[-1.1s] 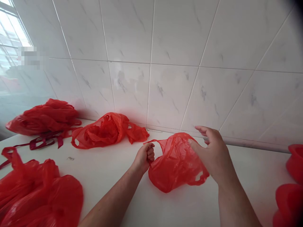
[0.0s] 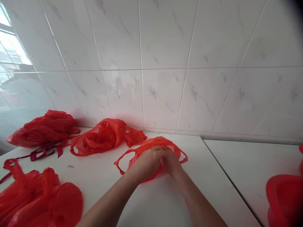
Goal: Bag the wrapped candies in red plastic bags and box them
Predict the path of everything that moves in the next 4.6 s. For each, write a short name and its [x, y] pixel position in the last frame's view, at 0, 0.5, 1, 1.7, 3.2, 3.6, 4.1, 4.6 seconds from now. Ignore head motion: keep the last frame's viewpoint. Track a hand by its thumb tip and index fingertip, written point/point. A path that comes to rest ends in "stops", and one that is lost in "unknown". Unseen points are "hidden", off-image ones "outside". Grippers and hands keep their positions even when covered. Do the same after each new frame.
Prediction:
red plastic bag: [154, 154] [157, 162] [165, 169] [160, 170] [174, 169] [176, 169] [177, 170] [179, 171]
left hand: [157, 158]/[165, 163] [140, 168]/[143, 166] [149, 174]/[154, 170] [138, 161]/[139, 155] [139, 156]/[144, 151] [141, 161]/[147, 155] unknown
right hand: [163, 156]/[159, 156] [172, 163]/[177, 167] [178, 159]/[181, 161] [170, 165]/[168, 165] unknown

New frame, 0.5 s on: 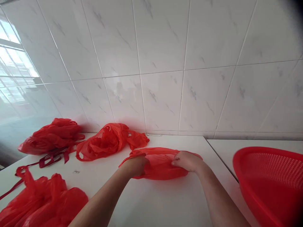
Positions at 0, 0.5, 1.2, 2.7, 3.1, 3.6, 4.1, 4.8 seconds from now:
red plastic bag: [160, 164] [168, 171] [163, 172] [177, 170] [179, 171] [180, 172] [182, 172] [169, 169]
handful of wrapped candies: hidden hidden hidden hidden hidden hidden [267, 181] [164, 163]
left hand: [143, 171]/[146, 169] [153, 176]/[157, 172] [141, 164]/[142, 158] [141, 159]/[147, 154] [144, 164]/[149, 157] unknown
right hand: [175, 164]/[180, 169] [181, 160]/[184, 162] [173, 166]/[171, 167] unknown

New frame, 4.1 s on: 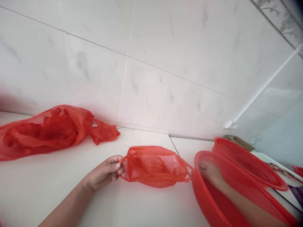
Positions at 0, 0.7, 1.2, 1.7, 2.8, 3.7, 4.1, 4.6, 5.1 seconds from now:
red plastic bag: [155, 166] [147, 163] [146, 156] [146, 156] [145, 155] [134, 150] [137, 155] [135, 157] [136, 159]
handful of wrapped candies: [204, 167] [137, 159] [138, 157] [138, 157] [131, 154] hidden hidden hidden hidden
left hand: [122, 163]/[122, 166] [117, 156]/[126, 146] [115, 154]/[123, 145] [115, 154]/[124, 144] [116, 137]/[121, 132] [137, 116]/[135, 116] [140, 139]/[141, 134] [133, 138]/[132, 139] [130, 138]/[129, 140]
right hand: [202, 164]/[202, 172] [142, 162]/[137, 161] unknown

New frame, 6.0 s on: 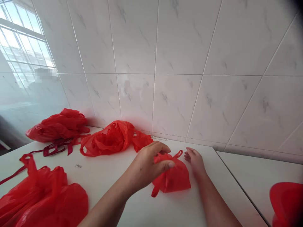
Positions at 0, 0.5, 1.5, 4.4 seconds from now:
red plastic bag: [173, 175] [158, 181] [72, 168] [72, 168]
red plastic bag: [142, 141] [142, 141] [145, 142] [173, 169]
left hand: [172, 164]/[171, 155] [147, 166]/[159, 166] [146, 149]/[143, 141] [158, 174]/[165, 166]
right hand: [188, 149]/[185, 148] [184, 153]/[183, 151] [180, 153]/[178, 153] [185, 175]/[178, 167]

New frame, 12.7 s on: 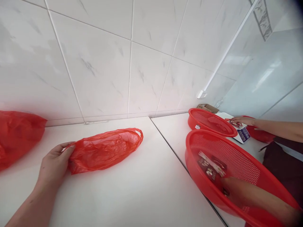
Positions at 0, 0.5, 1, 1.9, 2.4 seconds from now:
red plastic bag: [104, 151] [104, 151] [104, 151] [110, 150] [107, 150]
handful of wrapped candies: [211, 166] hidden hidden [196, 133] [109, 154]

